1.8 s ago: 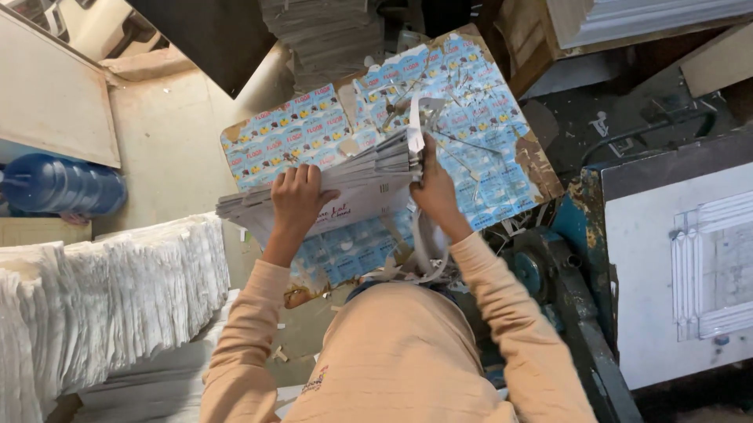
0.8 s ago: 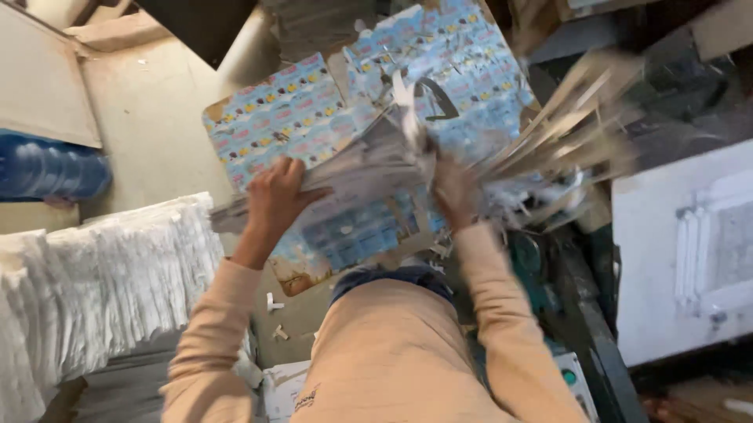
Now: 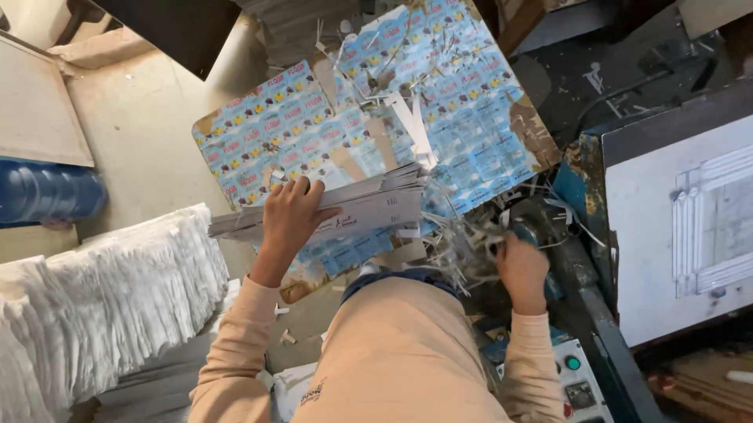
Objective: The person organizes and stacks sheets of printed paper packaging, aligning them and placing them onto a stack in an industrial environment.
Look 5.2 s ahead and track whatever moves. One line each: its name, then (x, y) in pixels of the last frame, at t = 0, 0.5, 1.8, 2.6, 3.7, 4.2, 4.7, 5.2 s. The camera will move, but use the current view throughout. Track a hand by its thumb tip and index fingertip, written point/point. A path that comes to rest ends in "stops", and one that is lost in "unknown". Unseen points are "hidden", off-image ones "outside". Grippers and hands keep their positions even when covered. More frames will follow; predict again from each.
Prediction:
stack of printed die-cut carton sheets: (327, 210) (321, 212) (307, 210) (337, 218) (346, 192) (339, 196) (334, 204) (339, 215)
bunch of paper trim strips: (473, 244) hidden (499, 231) stops
left hand: (339, 213)/(316, 197) (334, 216)/(309, 204) (273, 221)/(265, 210) (314, 194)/(294, 175) (341, 185)/(320, 161) (335, 192)/(311, 170) (337, 202)/(314, 181) (336, 209)/(312, 189)
right hand: (494, 243)/(501, 235) (474, 180)/(472, 185) (395, 212)/(393, 205) (425, 259)/(431, 251) (536, 346)/(561, 331) (547, 354)/(577, 345) (514, 268)/(534, 254) (414, 172)/(409, 186)

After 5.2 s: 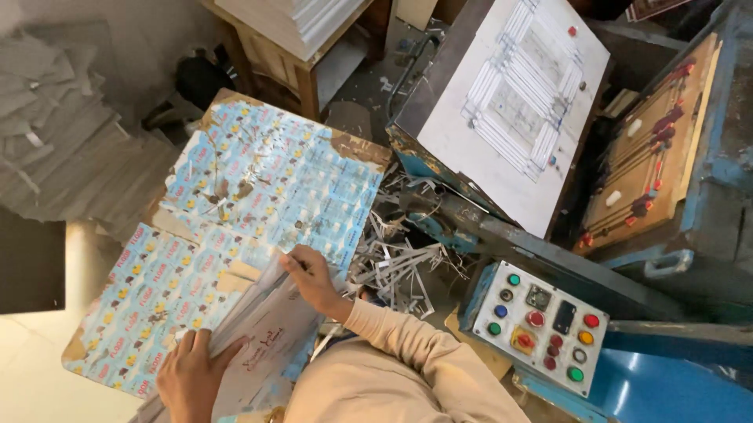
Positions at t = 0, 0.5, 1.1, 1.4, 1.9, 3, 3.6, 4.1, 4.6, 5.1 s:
stack of printed die-cut carton sheets: (249, 343) (249, 340) (264, 323) (266, 323) (268, 325) (249, 331) (262, 293) (264, 280) (276, 299) (267, 293)
left hand: (243, 339)/(207, 343) (252, 334)/(216, 343) (252, 334)/(217, 342) (252, 332)/(218, 338) (245, 336)/(209, 343) (211, 373)/(173, 388) (259, 350)/(231, 349) (250, 342)/(195, 350) (247, 348)/(221, 349) (301, 345)/(238, 364)
right hand: (283, 254)/(292, 265) (288, 242)/(300, 254) (412, 199)/(420, 204) (345, 281)/(348, 255) (367, 252)/(364, 257) (313, 277)/(300, 271) (297, 269)/(287, 236) (309, 242)/(304, 217) (325, 241)/(324, 233) (311, 240)/(310, 226)

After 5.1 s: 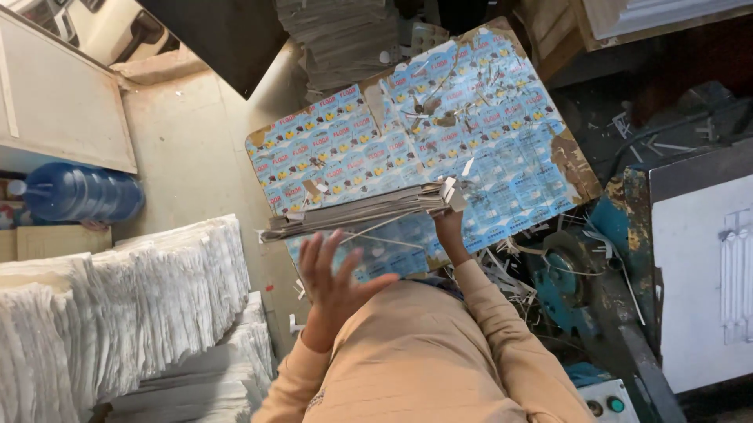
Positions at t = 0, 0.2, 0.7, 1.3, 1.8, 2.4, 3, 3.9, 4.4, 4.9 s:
stack of printed die-cut carton sheets: (362, 211) (362, 198) (361, 205) (359, 218) (350, 225) (355, 213) (359, 226) (371, 215) (393, 221) (370, 213)
left hand: (389, 271)/(346, 239) (398, 209)/(373, 174) (397, 207)/(366, 170) (395, 214)/(361, 184) (392, 213)/(363, 185) (384, 207)/(351, 182) (396, 218)/(371, 190) (391, 213)/(366, 185) unknown
right hand: (430, 205)/(435, 194) (445, 212)/(451, 182) (414, 201)/(416, 180) (452, 161)/(449, 178) (413, 211)/(421, 192) (446, 154)/(444, 165) (426, 189)/(444, 191) (419, 153)/(411, 171) (394, 178)/(395, 183) (431, 135)/(411, 145)

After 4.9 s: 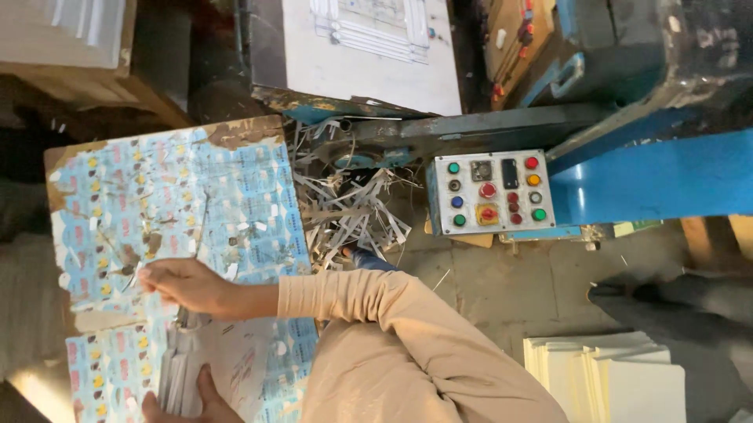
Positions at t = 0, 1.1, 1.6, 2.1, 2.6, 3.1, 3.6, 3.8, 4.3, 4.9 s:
stack of printed die-cut carton sheets: (209, 367) outside outside outside outside outside outside outside outside outside
left hand: (208, 374)/(159, 402) (211, 378)/(165, 413) (213, 379)/(161, 416) (213, 377)/(160, 411) (209, 375)/(164, 412) (194, 376)/(147, 414) (205, 379)/(159, 418) (217, 379)/(157, 422) (204, 363)/(148, 419) (194, 363)/(159, 409)
right hand: (144, 274)/(147, 297) (217, 351)/(183, 354) (225, 343)/(226, 351) (231, 340)/(251, 341) (223, 330)/(216, 322) (317, 331)/(318, 328) (218, 341)/(189, 332) (208, 340)/(186, 330) (215, 343)/(202, 339) (218, 351)/(180, 359)

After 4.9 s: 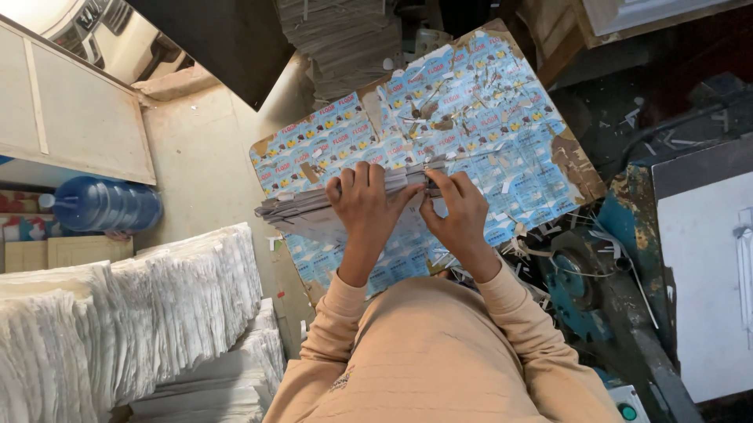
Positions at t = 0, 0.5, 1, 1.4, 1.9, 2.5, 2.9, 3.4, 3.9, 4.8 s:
right hand: (431, 196)/(430, 171) (434, 199)/(436, 184) (426, 192)/(428, 184) (427, 203)/(430, 211) (424, 193)/(428, 188) (432, 182)/(435, 184) (394, 259)/(397, 258) (426, 191)/(424, 198) (453, 188)/(463, 172) (441, 152)/(442, 160)

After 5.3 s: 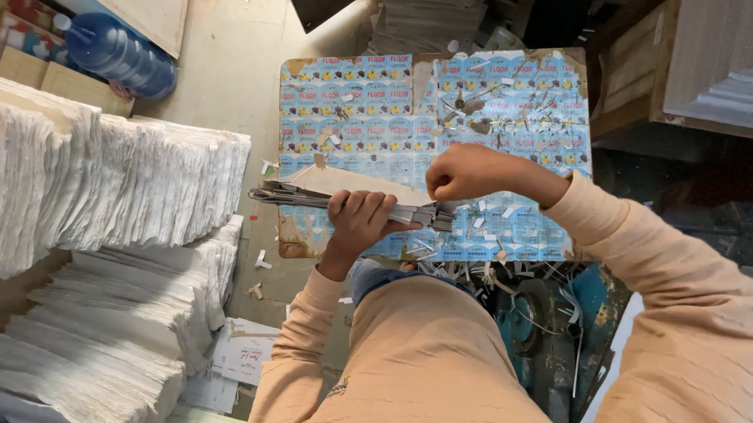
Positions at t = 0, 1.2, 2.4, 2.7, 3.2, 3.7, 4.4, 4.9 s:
stack of printed die-cut carton sheets: (355, 197) (354, 189) (349, 187) (350, 188) (347, 190) (350, 193) (340, 191) (325, 205)
left hand: (422, 220)/(387, 202) (392, 197)/(395, 190) (414, 211)/(389, 193) (405, 206)/(390, 195) (410, 210)/(386, 197) (405, 211)/(388, 198) (400, 221)/(374, 199) (398, 226)/(365, 199)
right hand: (439, 196)/(436, 199) (438, 181)/(453, 187) (439, 202)/(438, 205) (435, 197)/(430, 196) (435, 199)/(435, 199) (436, 194)/(437, 187) (473, 177)/(473, 164) (410, 229)/(417, 213)

